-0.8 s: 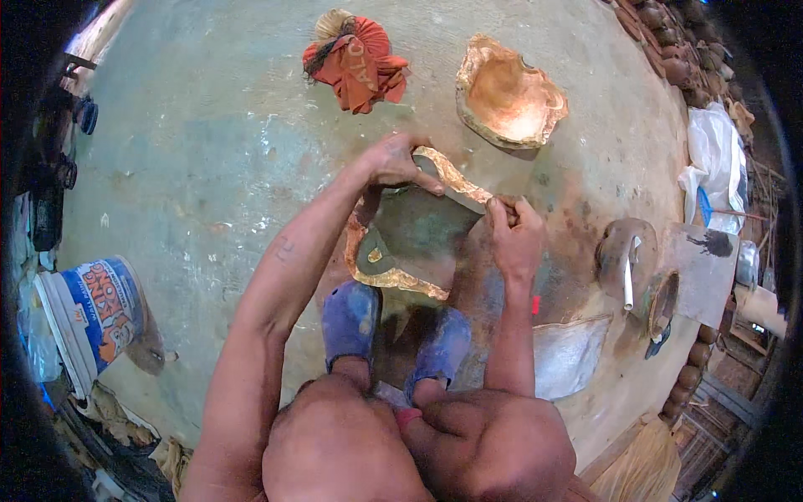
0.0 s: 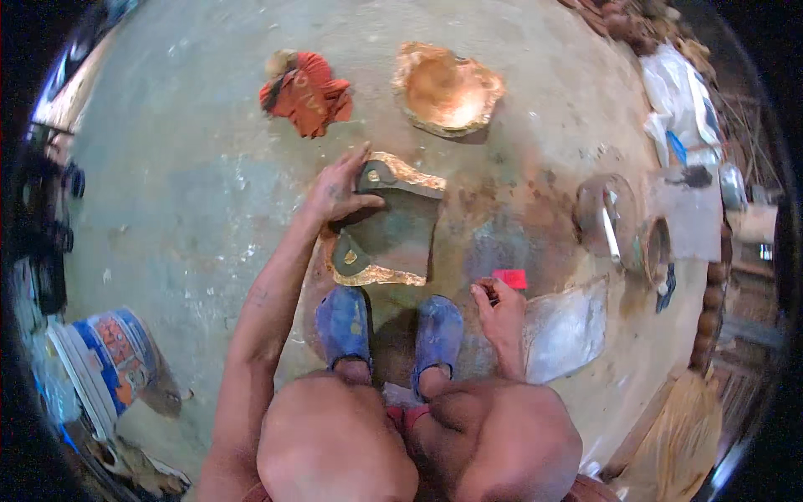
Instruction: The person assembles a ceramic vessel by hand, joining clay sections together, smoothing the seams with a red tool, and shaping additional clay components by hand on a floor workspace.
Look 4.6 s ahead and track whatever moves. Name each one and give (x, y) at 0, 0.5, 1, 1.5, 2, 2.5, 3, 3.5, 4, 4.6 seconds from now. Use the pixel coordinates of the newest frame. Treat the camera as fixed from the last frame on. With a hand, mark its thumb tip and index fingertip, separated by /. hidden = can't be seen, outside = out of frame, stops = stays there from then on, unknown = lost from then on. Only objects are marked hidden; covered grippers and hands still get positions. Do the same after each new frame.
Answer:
large lump of brown clay scraps: hidden (516, 437) (516, 437) (509, 433) (497, 454) (482, 444) (530, 481) outside outside (652, 488)
left hand: (374, 199)/(369, 149) (389, 191)/(419, 159) (378, 185)/(401, 144) (518, 224)/(554, 205) (515, 343)/(538, 330) (520, 313)/(535, 295) (580, 331)/(590, 296) outside (643, 501)/(669, 468) (670, 470)/(689, 436)
right hand: (478, 289)/(482, 285) (539, 418)/(538, 417) (499, 426)/(525, 439) (498, 413)/(516, 421) (459, 441)/(483, 452) (449, 436)/(482, 428) (493, 469)/(515, 463) (577, 489)/(599, 486) (619, 499)/(647, 485) (616, 477)/(644, 462)

